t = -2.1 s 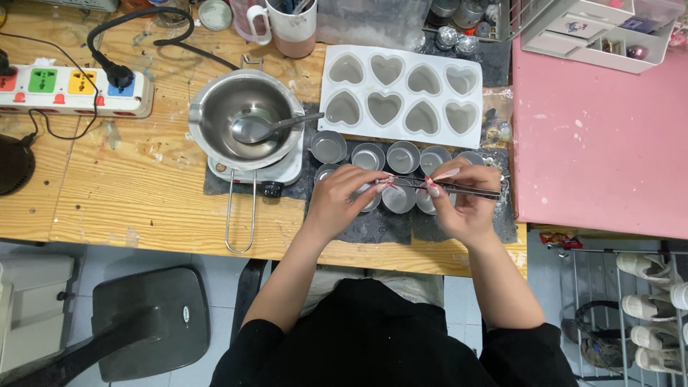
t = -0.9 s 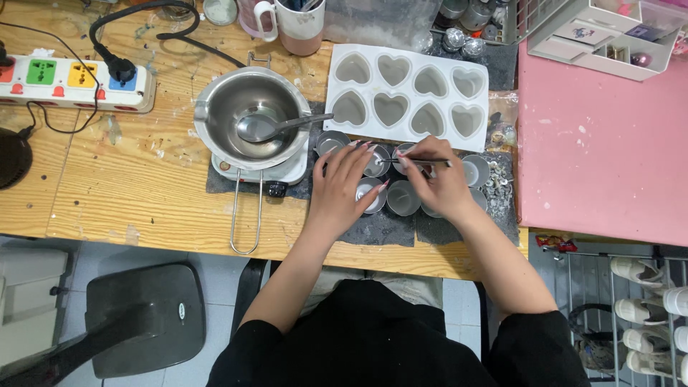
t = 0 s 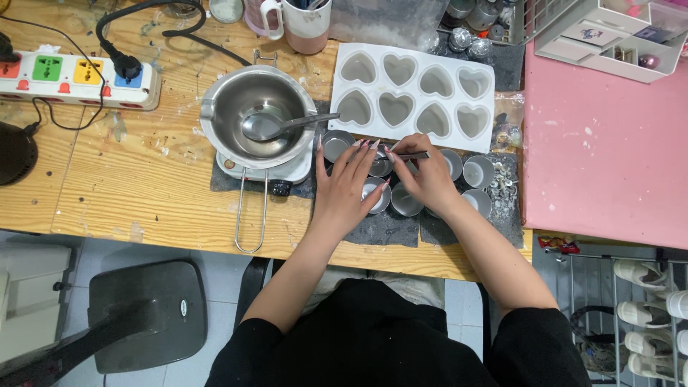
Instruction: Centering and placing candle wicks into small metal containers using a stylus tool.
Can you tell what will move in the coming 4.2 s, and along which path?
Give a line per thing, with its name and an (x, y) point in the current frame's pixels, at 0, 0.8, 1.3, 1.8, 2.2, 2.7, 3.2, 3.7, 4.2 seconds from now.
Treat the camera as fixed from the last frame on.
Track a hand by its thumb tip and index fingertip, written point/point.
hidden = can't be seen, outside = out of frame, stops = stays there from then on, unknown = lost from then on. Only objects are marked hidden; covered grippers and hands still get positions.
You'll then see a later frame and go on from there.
metal tweezers: (404, 156) (407, 155) (435, 153) (576, 201) (539, 212) (533, 213) (532, 215) (538, 207) (535, 220)
left hand: (382, 186)/(372, 147) (382, 185)/(372, 146) (381, 184)/(370, 146) (433, 202)/(440, 170) (485, 236)/(486, 206) (484, 234)/(486, 200) (479, 204)/(489, 180) (484, 219)/(489, 197) (499, 208)/(506, 190)
right hand: (394, 159)/(399, 146) (394, 157)/(403, 145) (413, 153)/(431, 141) (567, 191)/(576, 197) (534, 205)/(545, 206) (519, 205)/(537, 201) (527, 207)/(550, 206) (526, 196)/(545, 197) (535, 214)/(553, 214)

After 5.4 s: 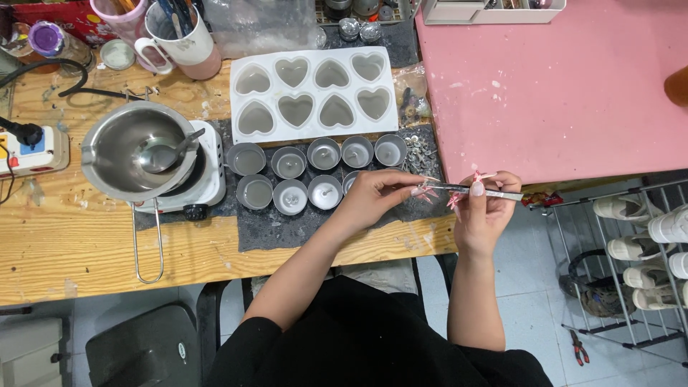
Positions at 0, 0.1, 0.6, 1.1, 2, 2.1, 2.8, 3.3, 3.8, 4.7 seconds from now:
metal tweezers: (475, 191) (478, 193) (474, 200) (454, 198) (458, 219) (459, 218) (460, 226) (468, 210) (471, 212) (483, 233)
short wick with metal tab: (426, 184) (424, 186) (423, 196) (412, 198) (409, 194) (410, 193) (408, 198) (423, 197) (418, 190) (410, 214)
left hand: (412, 193)/(424, 178) (413, 192)/(423, 181) (411, 201)/(421, 198) (410, 186)/(405, 212) (404, 183)/(404, 202) (401, 181)/(401, 200) (398, 181)/(402, 203) (399, 187)/(414, 192) (409, 194)/(413, 194) (404, 217)/(413, 206)
right hand: (477, 184)/(493, 179) (479, 185)/(494, 181) (466, 192)/(490, 187) (457, 191)/(469, 187) (451, 211)/(477, 214) (453, 211)/(478, 215) (449, 220)/(485, 219) (466, 205)/(491, 205) (468, 204)/(493, 207) (475, 229)/(510, 224)

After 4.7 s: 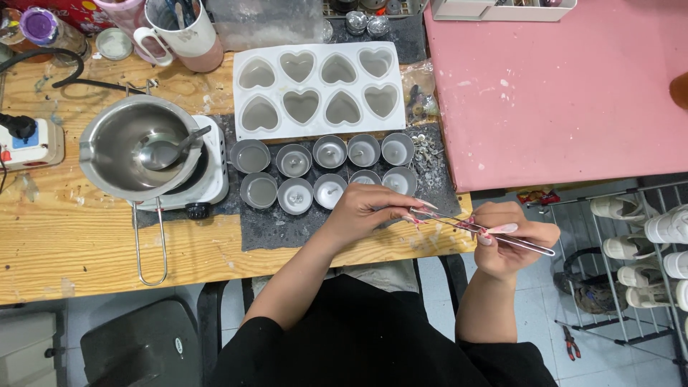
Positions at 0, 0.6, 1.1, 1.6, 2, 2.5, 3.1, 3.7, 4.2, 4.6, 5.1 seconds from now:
metal tweezers: (489, 232) (489, 231) (478, 231) (479, 228) (479, 227) (478, 227) (478, 227) (476, 226) (454, 192) (369, 187) (295, 182)
short wick with metal tab: (415, 212) (414, 211) (415, 211) (415, 210) (415, 209) (414, 208) (414, 208) (412, 209) (393, 179) (313, 187) (260, 191)
left hand: (408, 215)/(418, 204) (407, 212)/(416, 201) (409, 211)/(417, 202) (410, 211)/(419, 203) (411, 212)/(421, 204) (410, 210)/(420, 202) (411, 211)/(421, 204) (407, 212)/(417, 202) (301, 209)/(299, 193) (261, 215)/(256, 207) (283, 218)/(239, 189)
right hand: (481, 228)/(516, 224) (483, 229)/(519, 227) (471, 225)/(505, 226) (470, 225)/(510, 221) (472, 224)/(510, 221) (471, 224)/(510, 221) (472, 224)/(510, 219) (468, 222)/(505, 220) (450, 185)/(481, 183) (359, 179)/(382, 171) (289, 187)/(295, 173)

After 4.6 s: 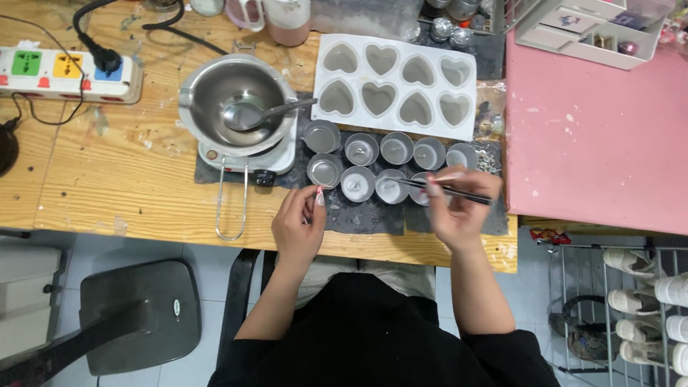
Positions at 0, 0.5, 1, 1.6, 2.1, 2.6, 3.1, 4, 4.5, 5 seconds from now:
metal tweezers: (443, 190) (361, 172) (351, 173) (348, 172) (352, 171) (371, 180) (511, 197) (512, 192) (517, 193) (521, 201)
short wick with metal tab: (391, 180) (327, 173) stops
left hand: (321, 197)/(319, 188) (338, 205)/(304, 168) (337, 202)/(310, 169) (337, 201)/(310, 166) (337, 202)/(310, 166) (338, 201)/(308, 167) (342, 208)/(325, 173) (472, 178)/(484, 165) (475, 166)/(483, 159) (487, 143)/(486, 141)
right hand: (432, 181)/(463, 177) (353, 176)/(364, 163) (342, 175)/(351, 164) (342, 175)/(347, 164) (342, 174)/(352, 162) (363, 184)/(375, 171) (491, 190)/(512, 187) (508, 190)/(526, 187) stops

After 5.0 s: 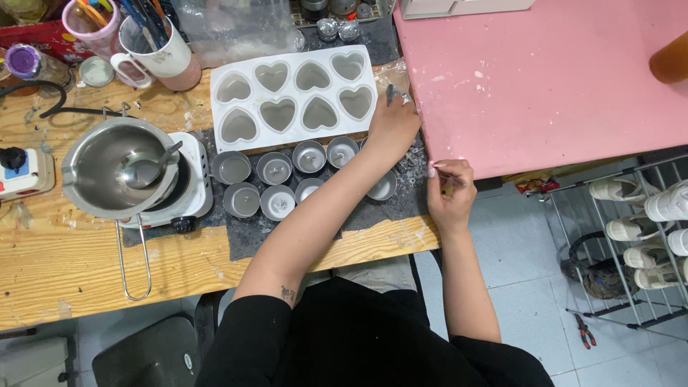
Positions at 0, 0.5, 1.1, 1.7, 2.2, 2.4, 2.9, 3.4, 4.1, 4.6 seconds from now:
metal tweezers: (445, 176) (440, 177) (436, 178) (435, 178) (435, 179) (435, 181) (434, 182) (466, 188) (447, 188) (441, 185)
short wick with metal tab: hidden hidden hidden hidden hidden hidden hidden (411, 129) (399, 145) (400, 139)
left hand: (407, 126)/(407, 125) (408, 143)/(405, 116) (407, 116)/(407, 117) (399, 137)/(405, 108) (395, 125)/(395, 122) (396, 122)/(394, 120) (402, 104)/(403, 102) (416, 132)/(406, 133) (414, 147)/(407, 146) (411, 139)/(406, 137)
right hand: (433, 167)/(446, 165) (429, 171)/(438, 170) (425, 171)/(433, 172) (424, 171)/(433, 172) (423, 172)/(432, 172) (423, 172)/(431, 173) (421, 173)/(428, 175) (461, 181)/(471, 182) (438, 176)/(448, 181) (428, 176)/(437, 180)

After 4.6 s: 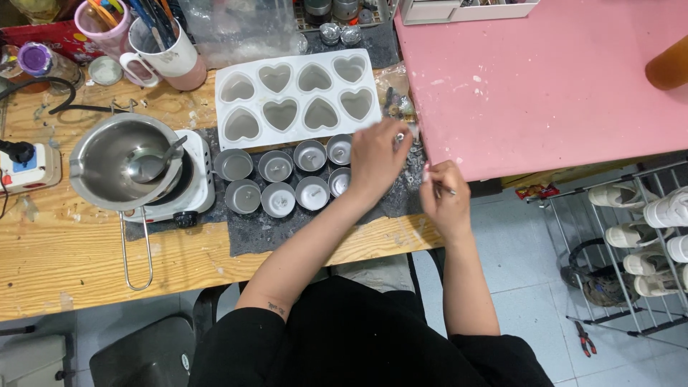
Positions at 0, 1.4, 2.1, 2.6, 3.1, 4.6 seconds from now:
metal tweezers: (440, 182) (454, 171) (445, 171) (417, 184) (416, 161) (418, 193)
short wick with metal tab: (400, 137) (391, 160) (395, 167) (378, 172) (373, 167) (368, 168)
left hand: (411, 137)/(406, 134) (388, 165)/(391, 164) (386, 175)/(385, 170) (371, 180)/(367, 174) (359, 179)/(355, 160) (359, 172)/(361, 160)
right hand: (427, 174)/(436, 177) (472, 160)/(467, 170) (449, 175)/(440, 170) (383, 177)/(400, 174) (384, 164)/(407, 159) (407, 190)/(436, 177)

